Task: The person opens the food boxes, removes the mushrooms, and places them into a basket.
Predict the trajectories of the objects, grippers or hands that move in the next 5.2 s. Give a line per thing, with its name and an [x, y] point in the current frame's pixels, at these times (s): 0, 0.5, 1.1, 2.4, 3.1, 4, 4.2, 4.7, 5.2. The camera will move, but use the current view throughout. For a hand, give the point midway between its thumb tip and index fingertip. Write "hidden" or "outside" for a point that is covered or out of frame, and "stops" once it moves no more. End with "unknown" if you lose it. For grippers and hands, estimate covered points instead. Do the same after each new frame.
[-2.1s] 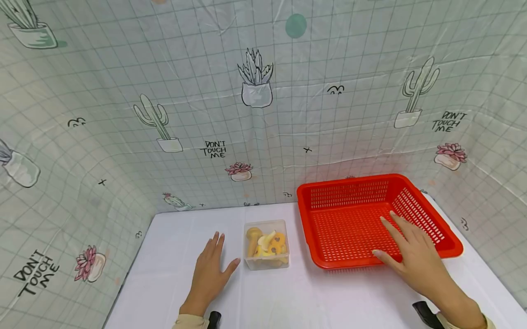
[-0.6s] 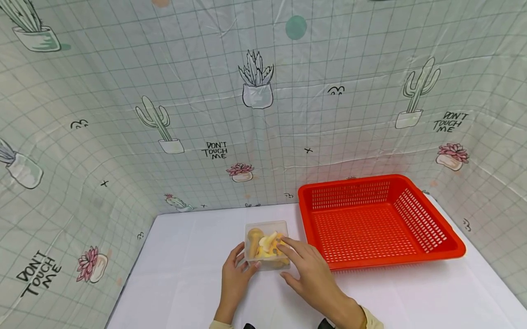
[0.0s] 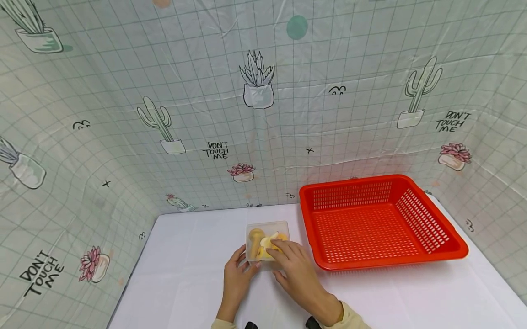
right hand: [273, 259] [270, 256] [269, 253] [270, 253] [268, 250] [273, 223] [274, 218] [276, 212] [277, 208]

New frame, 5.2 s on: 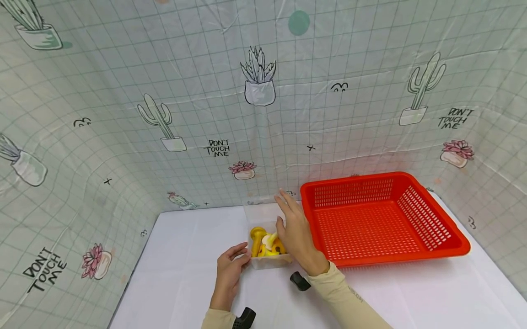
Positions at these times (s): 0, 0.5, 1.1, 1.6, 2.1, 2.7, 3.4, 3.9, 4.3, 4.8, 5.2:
small yellow mushroom with pale cap underside: [269, 240] [269, 240] [269, 240] [269, 240] [269, 240] [269, 241] [268, 237] [270, 236] [276, 239] [292, 242] [314, 230]
right hand: [278, 205] [278, 203] [274, 228] [276, 235] [276, 235] [278, 236] [275, 233] [278, 236] [284, 240] [300, 244] [321, 233]

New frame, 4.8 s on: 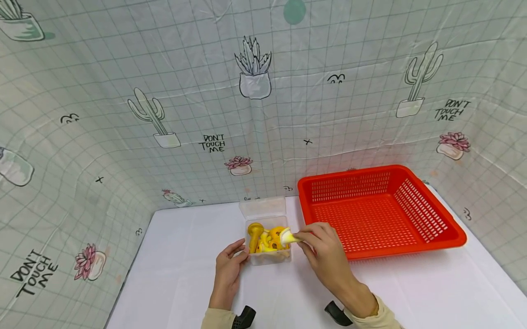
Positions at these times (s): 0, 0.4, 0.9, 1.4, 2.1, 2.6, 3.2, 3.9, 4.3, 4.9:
small yellow mushroom with pale cap underside: [290, 238] [312, 225] [332, 211] [336, 236] [361, 235] stops
small yellow mushroom with dark-centered cap: [278, 233] [278, 233] [278, 233] [278, 233] hidden hidden hidden [268, 229] [289, 223] [320, 222]
right hand: [298, 239] [320, 228] [339, 213] [317, 222] [269, 238] [262, 236] [262, 245] [273, 229] [296, 224] [326, 224]

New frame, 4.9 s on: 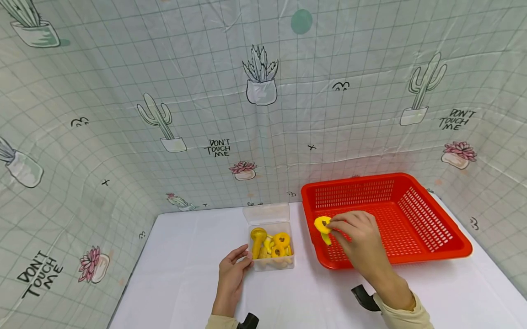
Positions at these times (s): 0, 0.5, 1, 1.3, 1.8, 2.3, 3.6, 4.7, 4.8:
small yellow mushroom with dark-centered cap: [324, 228] [345, 235] [346, 242] [347, 248] stops
small yellow mushroom with dark-centered cap: [278, 251] [278, 251] [278, 251] [278, 251] [278, 251] [278, 250] [272, 240] [326, 229] [330, 226]
right hand: [330, 230] [346, 220] [314, 234] [291, 242] [281, 244] [280, 247] [279, 234] [332, 224] [337, 223]

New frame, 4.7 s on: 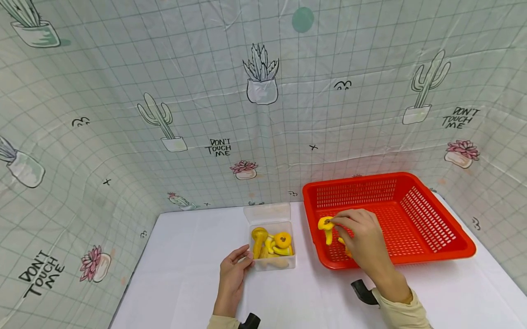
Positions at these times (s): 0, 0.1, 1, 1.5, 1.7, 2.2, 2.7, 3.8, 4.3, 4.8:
small yellow mushroom with dark-centered cap: [327, 228] [332, 226] [339, 228] [339, 237] [338, 241] [338, 250] stops
large ochre mushroom with thick stem: [259, 241] [259, 241] [259, 241] [259, 241] [259, 241] [259, 241] [259, 241] [259, 243] [260, 245] [274, 236]
right hand: [334, 224] [338, 223] [343, 207] [310, 227] [295, 234] [275, 241] [267, 236] [264, 234] [266, 233] [285, 223]

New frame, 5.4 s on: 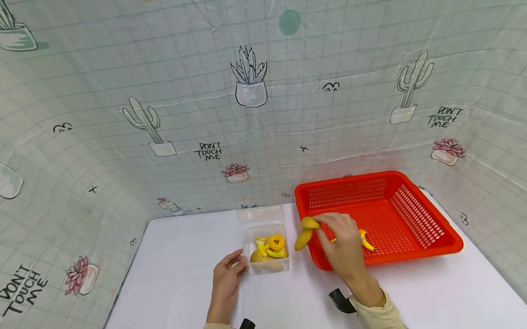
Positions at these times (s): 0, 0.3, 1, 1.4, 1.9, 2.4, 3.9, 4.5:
large ochre mushroom with thick stem: [306, 234] [316, 233] [335, 228] [332, 229] [325, 223] [316, 220] stops
right hand: [317, 223] [328, 222] [347, 218] [343, 218] [332, 209] [311, 221] [270, 244] [272, 240]

